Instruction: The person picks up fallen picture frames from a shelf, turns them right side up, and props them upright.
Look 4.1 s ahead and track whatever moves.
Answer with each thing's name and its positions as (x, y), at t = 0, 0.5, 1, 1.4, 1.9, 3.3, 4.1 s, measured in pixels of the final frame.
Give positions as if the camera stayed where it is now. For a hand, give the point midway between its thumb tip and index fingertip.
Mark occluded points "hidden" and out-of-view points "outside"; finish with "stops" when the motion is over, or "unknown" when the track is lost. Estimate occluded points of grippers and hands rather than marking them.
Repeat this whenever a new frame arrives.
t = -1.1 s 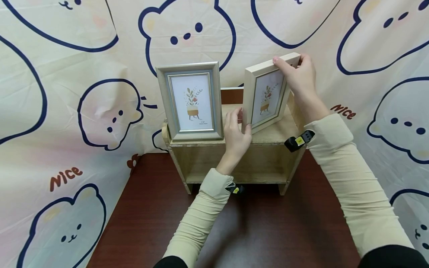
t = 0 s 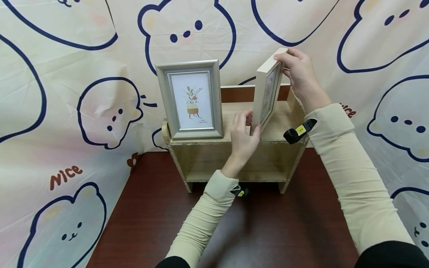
right hand: (271, 52) (272, 51) (268, 51) (265, 53) (268, 54) (264, 68) (262, 68)

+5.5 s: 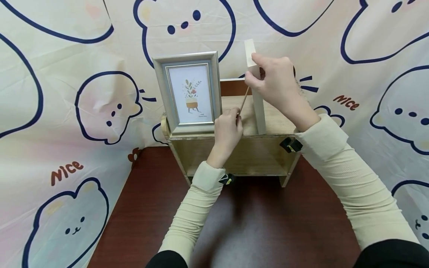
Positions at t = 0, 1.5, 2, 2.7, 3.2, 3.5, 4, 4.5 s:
left hand: (235, 114) (224, 115) (228, 114) (239, 98) (243, 96) (242, 95) (240, 93) (238, 91)
right hand: (247, 70) (234, 67) (235, 62) (238, 45) (233, 51) (234, 52) (238, 53) (246, 49)

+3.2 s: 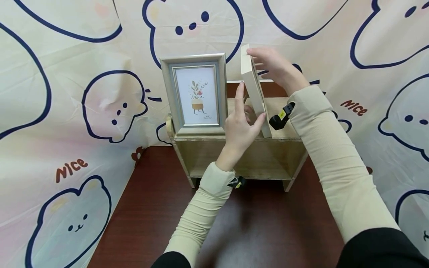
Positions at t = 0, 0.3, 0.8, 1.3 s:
right hand: (241, 52) (242, 54) (246, 55) (255, 51)

